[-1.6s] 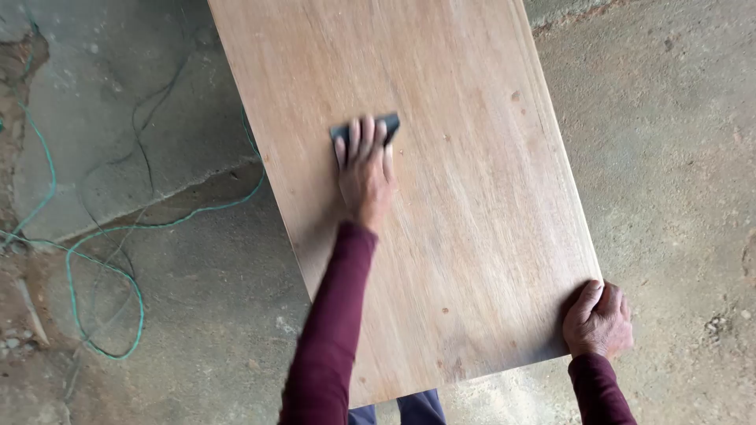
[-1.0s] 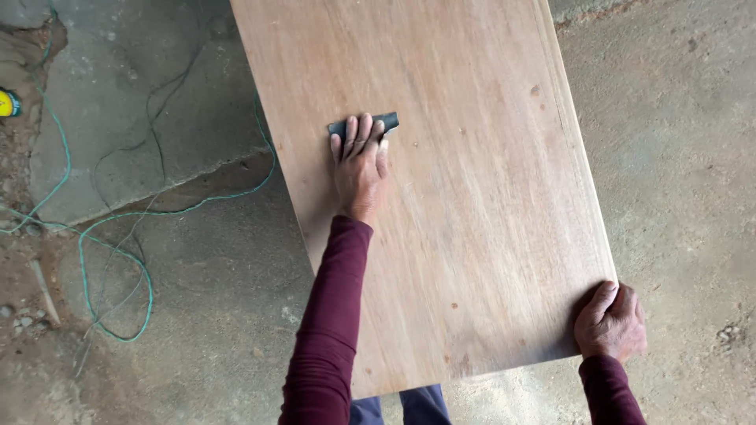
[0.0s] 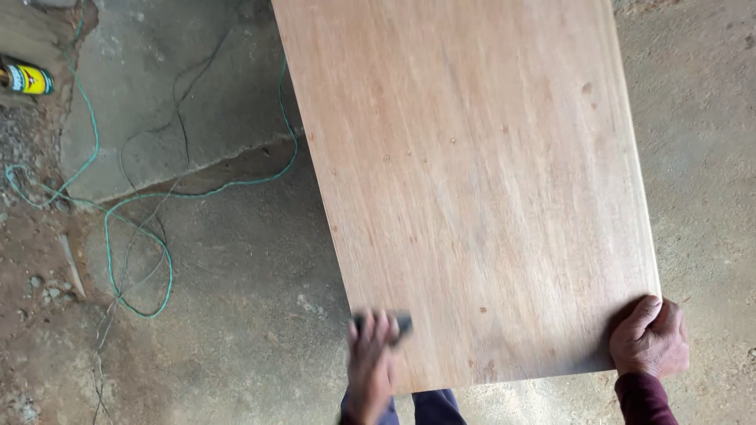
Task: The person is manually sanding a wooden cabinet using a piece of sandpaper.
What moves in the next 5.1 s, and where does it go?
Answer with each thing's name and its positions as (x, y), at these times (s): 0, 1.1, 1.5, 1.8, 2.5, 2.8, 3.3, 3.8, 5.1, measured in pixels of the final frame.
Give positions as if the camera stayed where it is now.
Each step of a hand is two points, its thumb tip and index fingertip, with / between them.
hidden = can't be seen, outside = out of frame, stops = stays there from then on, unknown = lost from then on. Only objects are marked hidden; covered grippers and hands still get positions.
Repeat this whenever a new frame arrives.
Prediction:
dark gray folded sandpaper: (380, 327) (467, 318) (493, 158) (530, 361) (519, 366) (475, 219) (499, 177) (549, 241) (574, 137)
left hand: (393, 347)/(390, 323) (488, 346)/(483, 310) (518, 175)/(513, 150) (552, 377)/(543, 349) (543, 380)/(532, 356) (502, 237)/(495, 210) (520, 188)/(514, 163) (567, 257)/(565, 227) (591, 157)/(596, 124)
right hand: (651, 301)/(649, 308) (640, 300)/(643, 298) (633, 302)/(629, 296) (630, 282)/(603, 280) (627, 279)/(598, 284) (632, 281)/(605, 275) (630, 282)/(602, 284) (625, 285)/(590, 299) (626, 291)/(591, 295)

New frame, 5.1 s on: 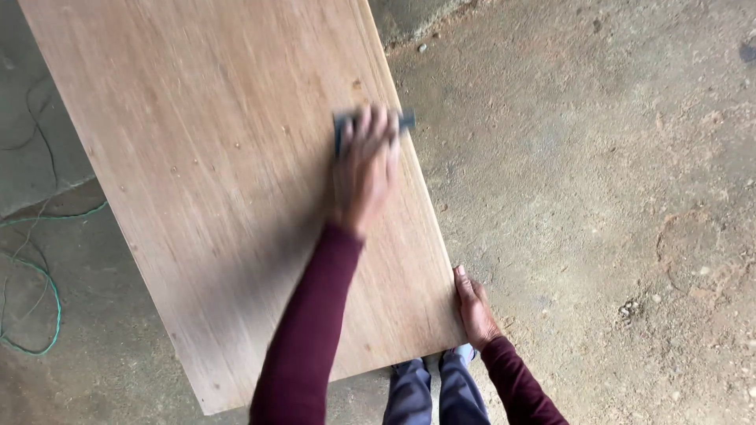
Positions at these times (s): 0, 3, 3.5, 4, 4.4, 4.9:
dark gray folded sandpaper: (371, 125) (367, 27) outside outside (372, 176) (417, 328)
left hand: (390, 144)/(390, 111) (395, 19)/outside outside outside (394, 158)/(357, 166) (420, 295)/(400, 318)

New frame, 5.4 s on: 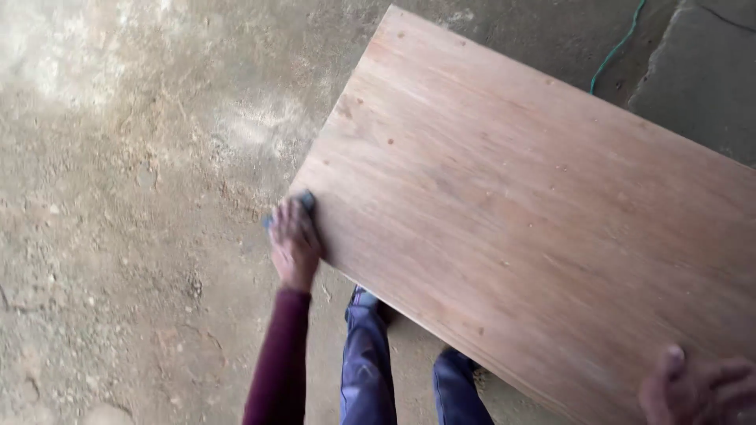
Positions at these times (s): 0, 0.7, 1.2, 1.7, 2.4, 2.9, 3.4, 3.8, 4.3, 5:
dark gray folded sandpaper: (291, 211) (331, 250) (317, 218) (311, 188) (364, 208) (331, 180) (322, 166) (493, 323) (568, 379) (572, 394)
left hand: (317, 231)/(307, 213) (339, 240)/(325, 226) (337, 219)/(325, 205) (334, 190)/(322, 175) (383, 207)/(370, 190) (351, 177)/(336, 160) (345, 157)/(330, 151) (515, 337)/(501, 309) (581, 387)/(558, 360) (589, 403)/(578, 379)

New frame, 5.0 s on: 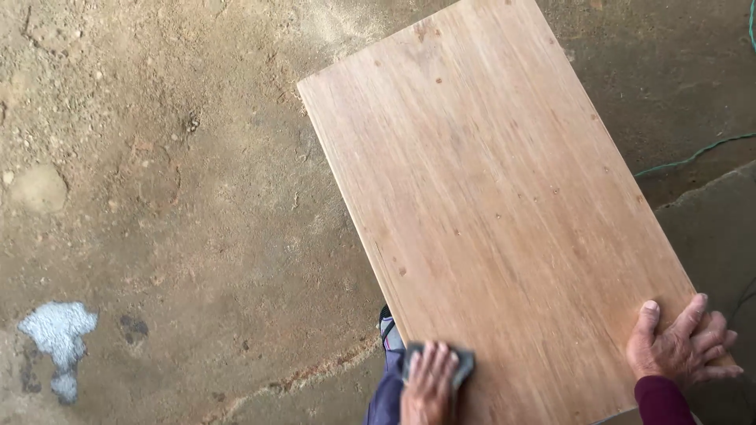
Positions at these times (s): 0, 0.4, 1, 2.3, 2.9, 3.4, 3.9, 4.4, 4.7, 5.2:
dark gray folded sandpaper: (437, 364) (389, 267) (408, 261) (409, 96) (422, 33) (439, 59) (485, 186) (511, 324) (482, 203) (487, 204)
left hand: (444, 378)/(449, 354) (405, 280)/(398, 250) (426, 280)/(420, 245) (424, 95)/(418, 75) (445, 55)/(439, 31) (460, 71)/(452, 53) (493, 206)/(500, 175) (526, 331)/(524, 302) (506, 227)/(498, 205) (505, 223)/(499, 198)

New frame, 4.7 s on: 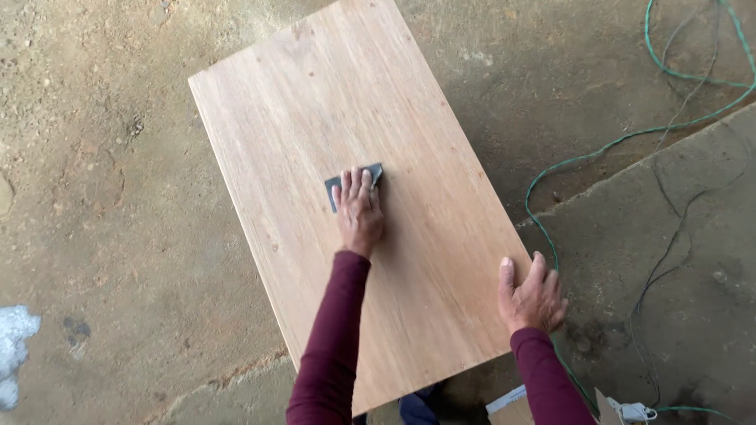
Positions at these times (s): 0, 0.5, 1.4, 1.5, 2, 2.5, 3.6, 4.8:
dark gray folded sandpaper: (353, 184) (362, 186) (360, 281) (344, 241) (347, 300) (329, 285) (308, 266) (396, 309)
left hand: (376, 206)/(369, 186) (379, 203)/(373, 180) (372, 284)/(367, 257) (352, 258)/(353, 230) (358, 298)/(352, 275) (340, 288)/(335, 259) (325, 277)/(317, 252) (373, 292)/(401, 299)
right hand: (505, 266)/(538, 253) (518, 267)/(532, 266) (527, 267)/(535, 267) (528, 265)/(535, 266) (531, 265)/(538, 265) (533, 263)/(541, 265) (531, 261)/(538, 263) (458, 320)/(459, 290)

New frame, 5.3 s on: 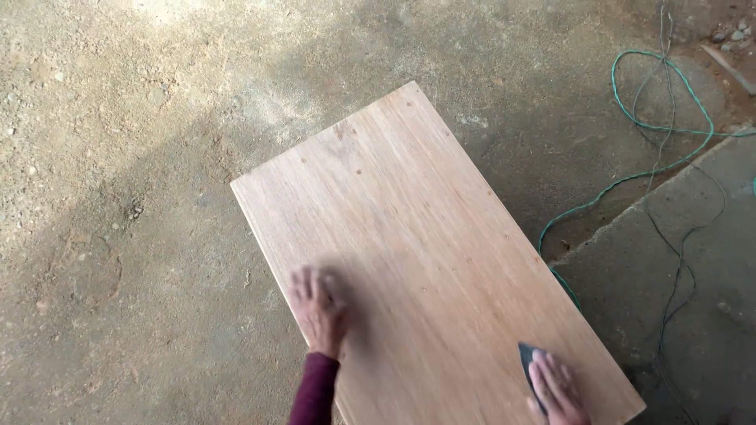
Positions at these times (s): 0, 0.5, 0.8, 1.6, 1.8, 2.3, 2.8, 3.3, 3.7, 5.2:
dark gray folded sandpaper: (539, 372) (419, 196) (414, 183) (406, 220) (383, 173) (381, 187) (389, 206) (378, 209) (329, 138) (364, 177)
left hand: (331, 288)/(329, 270) (326, 259)/(296, 244) stops
right hand: (531, 392)/(533, 362) (407, 219)/(408, 195) (408, 213)/(403, 186) (393, 236)/(388, 208) (368, 192)/(370, 164) (373, 202)/(366, 178) (380, 225)/(373, 202) (369, 223)/(359, 196) (322, 169)/(316, 146) (357, 194)/(353, 171)

